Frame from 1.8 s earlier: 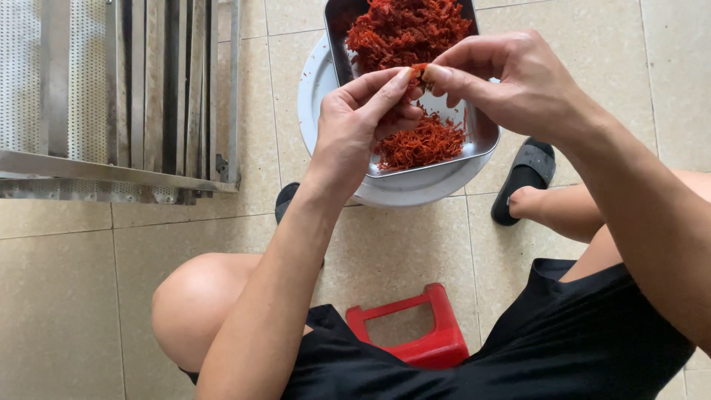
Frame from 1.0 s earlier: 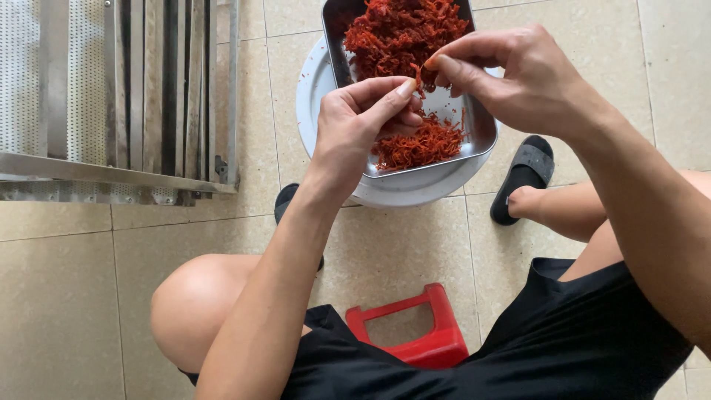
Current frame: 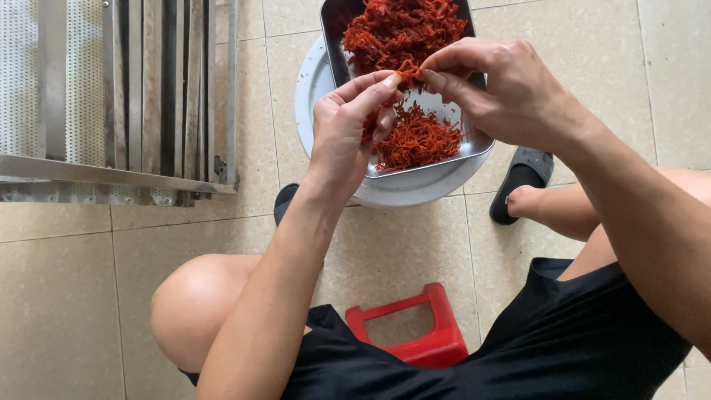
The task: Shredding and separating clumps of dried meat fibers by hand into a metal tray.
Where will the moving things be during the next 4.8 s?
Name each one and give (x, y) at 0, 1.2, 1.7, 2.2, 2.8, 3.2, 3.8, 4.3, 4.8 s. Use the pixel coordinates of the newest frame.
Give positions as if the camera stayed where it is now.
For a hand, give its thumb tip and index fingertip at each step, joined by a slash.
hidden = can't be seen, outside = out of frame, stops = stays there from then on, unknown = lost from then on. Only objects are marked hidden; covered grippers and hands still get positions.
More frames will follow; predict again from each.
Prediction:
small clump of red dried meat: (410, 74) (416, 81) (416, 87) (405, 111) (387, 132) (387, 128) (415, 80) (414, 74) (422, 72)
left hand: (390, 84)/(396, 79) (407, 94)/(410, 91) (407, 96)/(411, 94) (390, 114)/(392, 118) (393, 105)/(414, 114) (384, 78)/(428, 114) (397, 78)/(408, 86) (366, 76)/(376, 72) (415, 87)/(420, 74)
right hand: (431, 88)/(427, 76) (432, 84)/(432, 83) (428, 101)/(428, 90) (440, 108)/(437, 105) (435, 119)/(423, 105) (405, 135)/(398, 122) (436, 82)/(437, 78) (445, 74)/(443, 76) (434, 83)/(432, 91)

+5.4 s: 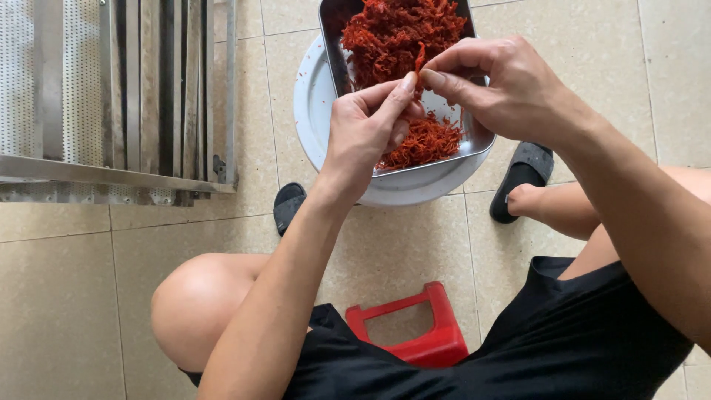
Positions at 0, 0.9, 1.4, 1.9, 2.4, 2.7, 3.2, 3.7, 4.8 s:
small clump of red dried meat: (419, 73) (407, 84) (420, 78) (415, 79) (428, 82) (423, 86) (421, 84) (410, 72) (415, 88)
left hand: (412, 85)/(421, 85) (396, 83)/(420, 85) (397, 79)/(425, 90) (404, 82)/(408, 69) (411, 89)/(405, 88) (411, 95)/(414, 93) (404, 95)/(412, 93) (396, 86)/(404, 79) (407, 100)/(412, 83)
right hand: (431, 86)/(429, 82) (452, 43)/(451, 54) (438, 73)/(430, 75) (433, 88)/(431, 86) (441, 85)/(437, 84) (437, 93)/(435, 90) (439, 85)/(440, 78) (424, 91)/(422, 85) (424, 101)/(423, 95)

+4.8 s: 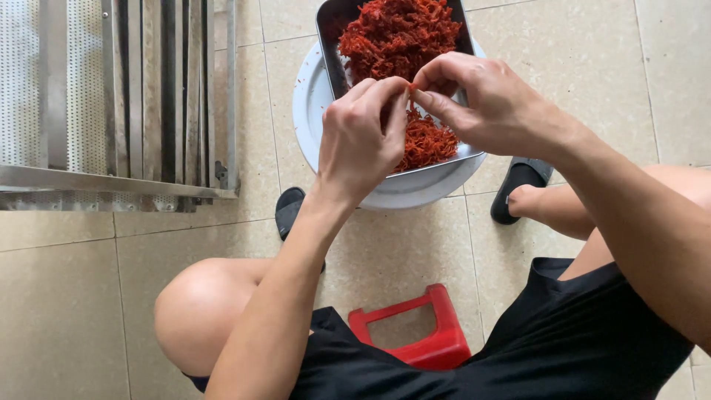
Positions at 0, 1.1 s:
small clump of red dried meat: (410, 89) (391, 116)
left hand: (403, 100)/(406, 84) (376, 126)/(378, 129)

